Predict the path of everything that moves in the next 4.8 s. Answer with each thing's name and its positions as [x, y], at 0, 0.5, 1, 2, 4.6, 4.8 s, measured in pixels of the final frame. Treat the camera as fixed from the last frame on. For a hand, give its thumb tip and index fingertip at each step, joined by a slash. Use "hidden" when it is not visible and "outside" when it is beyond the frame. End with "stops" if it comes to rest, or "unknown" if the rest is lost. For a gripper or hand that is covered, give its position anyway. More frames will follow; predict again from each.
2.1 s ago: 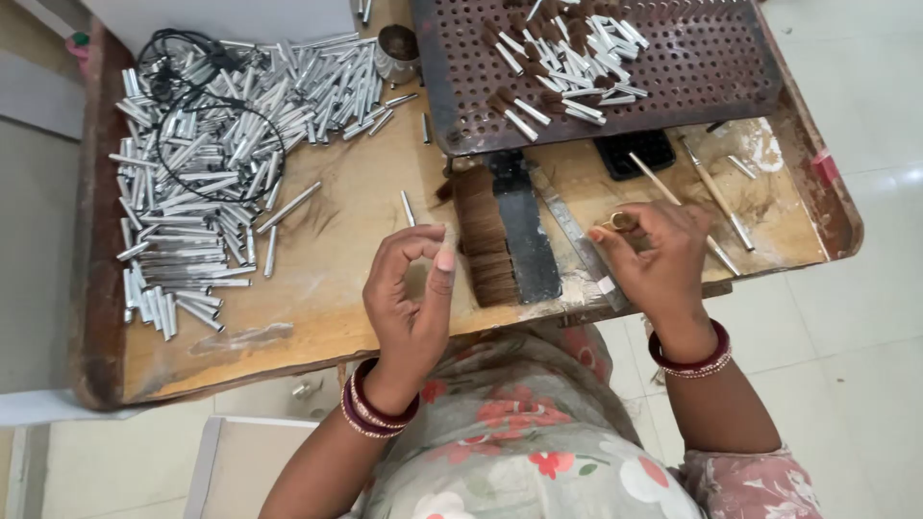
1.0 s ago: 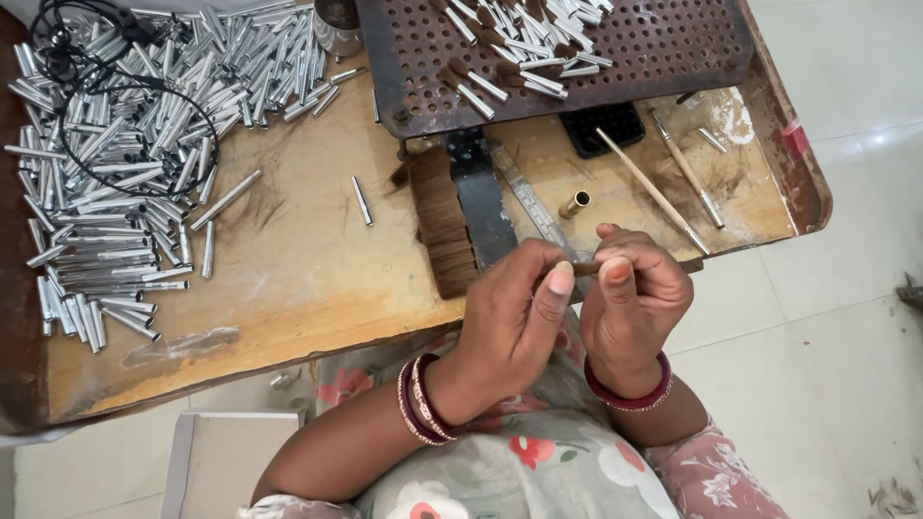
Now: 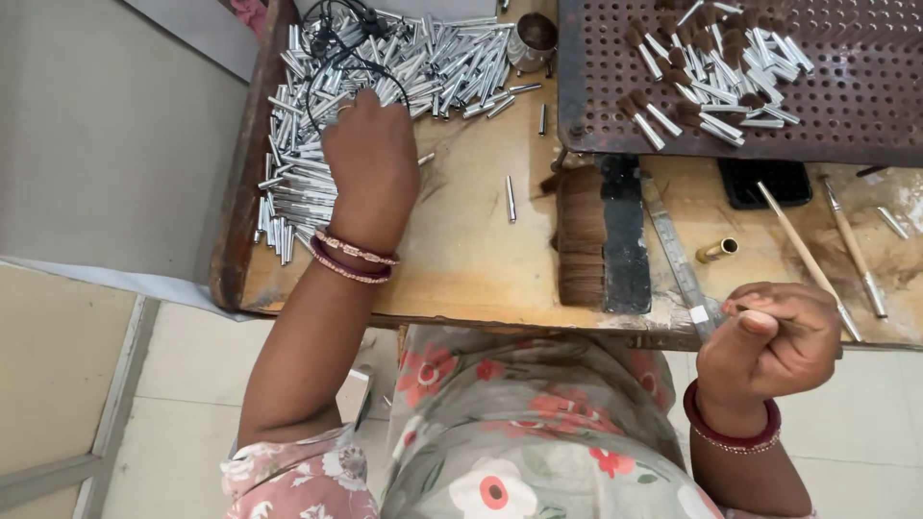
silver metal ferrule: hidden hidden [658, 354] [637, 331] [812, 212] [800, 209]
tuft of brown bristles: [733, 303] [721, 307] [673, 331] [680, 345] hidden hidden
left hand: [397, 138]/[400, 135] [392, 136]/[385, 114] [649, 355]/[650, 346] [623, 329]/[624, 319] [415, 373]/[414, 359] [423, 344]/[421, 330]
right hand: [757, 317]/[767, 303] [739, 308]/[751, 300] [698, 328]/[699, 317] [658, 378]/[684, 318] [826, 230]/[830, 227] [814, 229]/[822, 225]

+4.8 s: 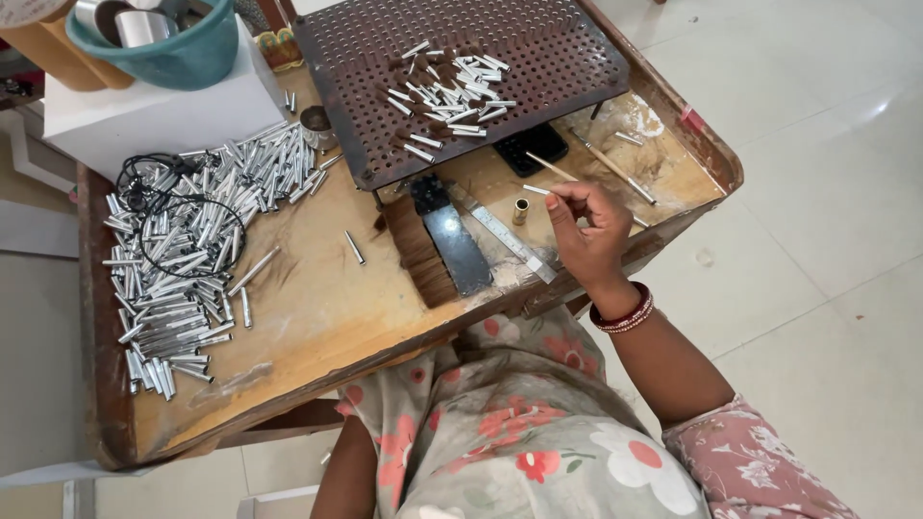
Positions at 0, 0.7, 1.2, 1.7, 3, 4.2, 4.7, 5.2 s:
thin wooden stick with metal tips: [574, 182] [574, 182] [559, 215] [515, 294] [533, 213] stops
silver metal ferrule: [537, 190] [519, 213] [451, 271] [424, 279] [479, 323] [532, 327] [550, 309] [534, 214]
tuft of brown bristles: hidden hidden hidden hidden [456, 315] [517, 313] [532, 296] [512, 204]
left hand: [371, 443]/[364, 431] [375, 398]/[379, 393] [451, 274]/[451, 267] [414, 280]/[418, 274] [434, 308]/[442, 304] [498, 342]/[495, 323] [531, 374]/[517, 345] [446, 294]/[433, 268]
right hand: [550, 199]/[556, 194] [524, 232]/[533, 224] [540, 229]/[549, 207] [513, 293]/[519, 275] [480, 330]/[486, 310] [524, 333]/[535, 313] [559, 312]/[546, 301] [534, 214]/[537, 203]

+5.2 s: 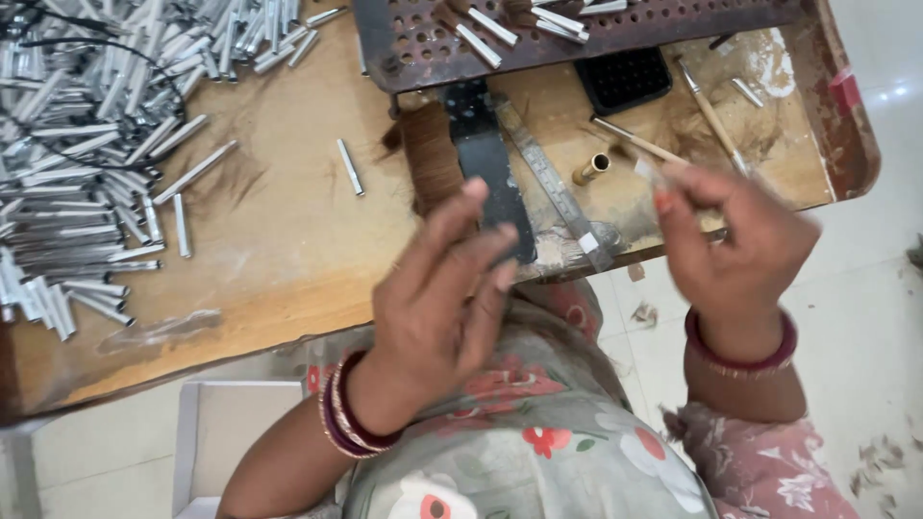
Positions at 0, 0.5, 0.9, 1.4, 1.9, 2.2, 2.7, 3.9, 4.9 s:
silver metal ferrule: [650, 174] [606, 46] stops
tuft of brown bristles: [629, 154] [592, 5] stops
tuft of brown bristles: hidden hidden hidden hidden [451, 244] [468, 232] [501, 278] [631, 199] hidden
left hand: [519, 279]/[513, 241] [459, 293]/[432, 156] [391, 330]/[360, 187] [363, 274]/[312, 220] [444, 274]/[429, 240] [439, 268]/[428, 249] [487, 286]/[479, 293] [500, 256]/[473, 214] [578, 202]/[607, 68]
right hand: [666, 184]/[675, 168] [563, 238]/[586, 190] [571, 296]/[491, 160] [450, 248]/[453, 239] [460, 246]/[470, 238] [493, 225]/[498, 217] [514, 278]/[531, 270] [642, 205]/[637, 207] [576, 246]/[630, 145]

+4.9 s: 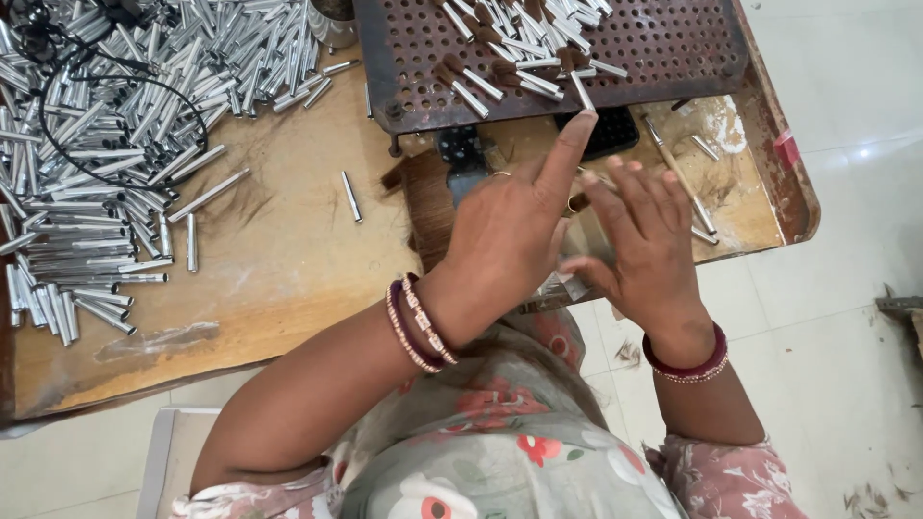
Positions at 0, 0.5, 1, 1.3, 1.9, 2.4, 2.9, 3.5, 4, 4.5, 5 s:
small brass cylinder mould: [577, 203] [577, 205] [575, 205] [569, 204] [554, 217] stops
tuft of brown bristles: hidden hidden [577, 203] [571, 202] [583, 229] [564, 281] [555, 292] [593, 268] [564, 304] [557, 311] [549, 319]
left hand: [561, 222]/[577, 112] [432, 249]/[407, 258] [406, 249]/[387, 235] [400, 249]/[382, 237] [478, 259]/[464, 233] [545, 286]/[544, 293] [532, 288]/[534, 298] [211, 163]/[210, 158] [503, 317]/[510, 295] [498, 324]/[510, 307] [499, 322]/[497, 310]
right hand: [561, 261]/[601, 174] [558, 217]/[577, 199] [555, 216]/[575, 205] [544, 223]/[571, 200] [613, 220]/[606, 219] [584, 301]/[573, 264] [562, 286]/[574, 283] [601, 269]/[607, 261] [582, 303]/[569, 298] [542, 332]/[558, 309] [555, 336]/[570, 294]

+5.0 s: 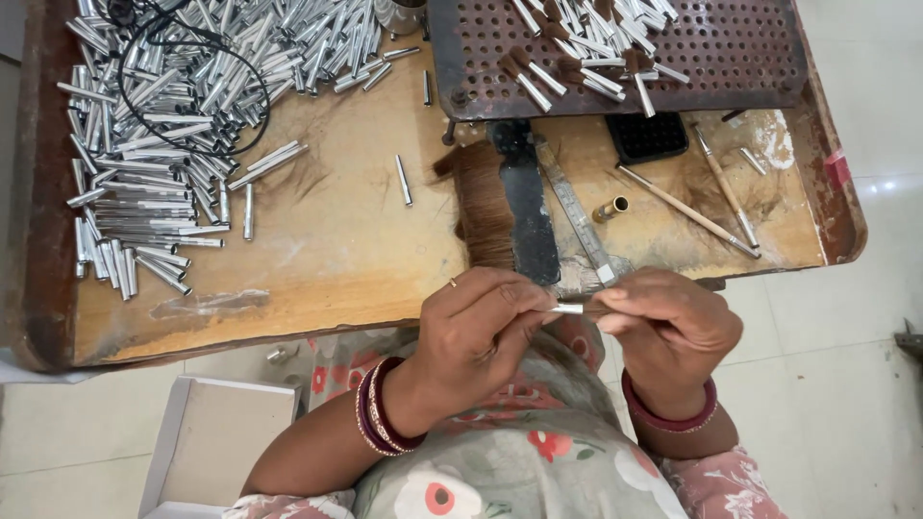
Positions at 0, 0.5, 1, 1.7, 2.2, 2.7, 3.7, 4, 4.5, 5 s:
thin wooden stick with metal tips: [688, 211] [688, 211] [688, 211] [602, 302] [577, 288] [732, 212] stops
tuft of brown bristles: [594, 308] hidden hidden hidden [464, 250] [492, 268] [547, 306] [599, 307] [617, 293] hidden
silver metal ferrule: [568, 308] [564, 311] [558, 284] [477, 249] [490, 262] [554, 320] [559, 321] [609, 324] [628, 310] hidden
silver metal ferrule: hidden hidden [367, 165] [306, 100] stops
left hand: [542, 307]/[544, 294] [551, 321]/[548, 302] [488, 273]/[493, 241] [477, 261]/[476, 253] [492, 271]/[486, 265] [553, 329]/[556, 308] [560, 330]/[565, 317] [587, 341]/[591, 307] [595, 366]/[581, 343] [488, 261]/[481, 239]
right hand: [598, 326]/[615, 286] [598, 391]/[596, 280] [578, 302]/[588, 287] [601, 300]/[621, 289] [581, 294]/[599, 283] [558, 333]/[571, 302] [557, 347]/[574, 335] [607, 337]/[627, 323] [640, 321]/[639, 311] [703, 103]/[704, 82]

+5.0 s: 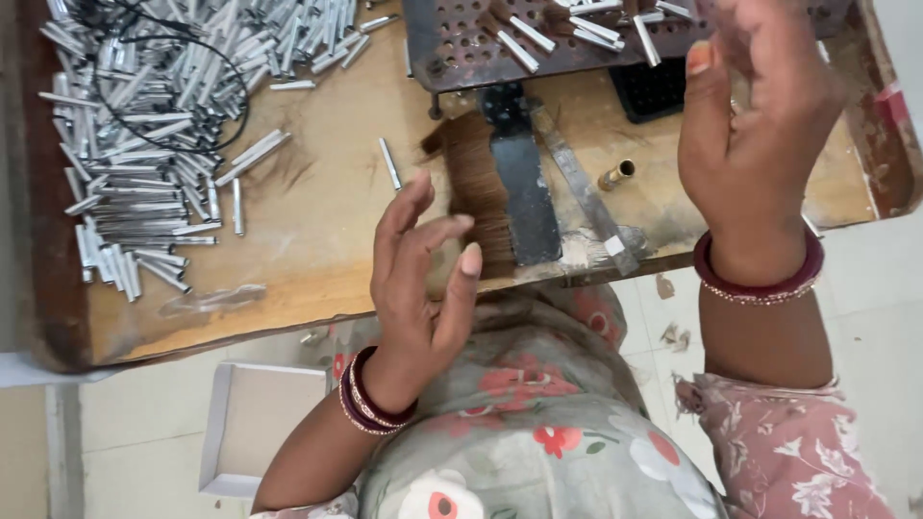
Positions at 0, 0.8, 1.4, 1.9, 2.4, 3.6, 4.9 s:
small brass cylinder mould: [616, 176] [616, 176] [616, 176] [616, 176] [616, 176] hidden [612, 203]
tuft of brown bristles: hidden hidden [485, 255] [532, 281] [544, 305] [621, 207] hidden
left hand: [475, 258]/[467, 236] [420, 267]/[367, 211] [478, 274]/[470, 257] [518, 292]/[505, 298] [527, 311]/[519, 322] [605, 218]/[625, 130] [428, 241]/[410, 247]
right hand: [703, 68]/[704, 42] [491, 259]/[488, 246] [497, 247]/[506, 242] [542, 281]/[558, 273] [575, 293]/[579, 282] [633, 194]/[632, 194] [597, 207]/[620, 189]

